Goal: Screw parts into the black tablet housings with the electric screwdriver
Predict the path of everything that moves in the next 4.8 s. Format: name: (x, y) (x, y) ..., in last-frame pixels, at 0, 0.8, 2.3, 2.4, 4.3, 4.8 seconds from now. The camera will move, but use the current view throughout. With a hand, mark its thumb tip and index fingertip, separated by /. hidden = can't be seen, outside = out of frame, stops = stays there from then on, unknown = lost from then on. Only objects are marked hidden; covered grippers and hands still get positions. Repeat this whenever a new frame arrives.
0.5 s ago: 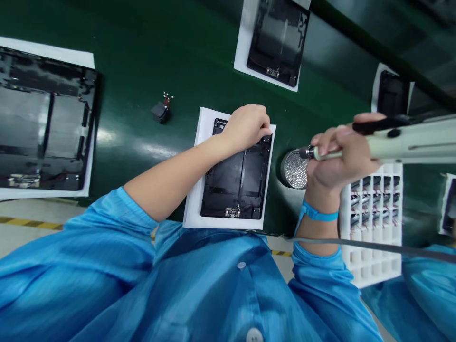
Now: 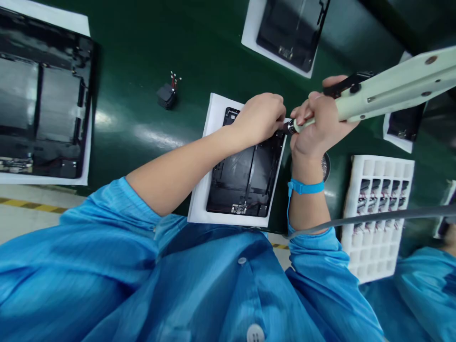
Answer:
pale green electric screwdriver: (381, 93) (430, 155) (365, 111) (363, 112) hidden hidden
black tablet housing on white sheet: (244, 166) (244, 166) (238, 177) (239, 177) outside outside
left hand: (278, 122)/(282, 127) (240, 141)/(234, 130) (209, 191)/(185, 201) (209, 191)/(185, 201) outside outside
right hand: (313, 93)/(324, 90) (360, 134)/(371, 130) (307, 104)/(315, 104) (306, 105)/(314, 104) unknown

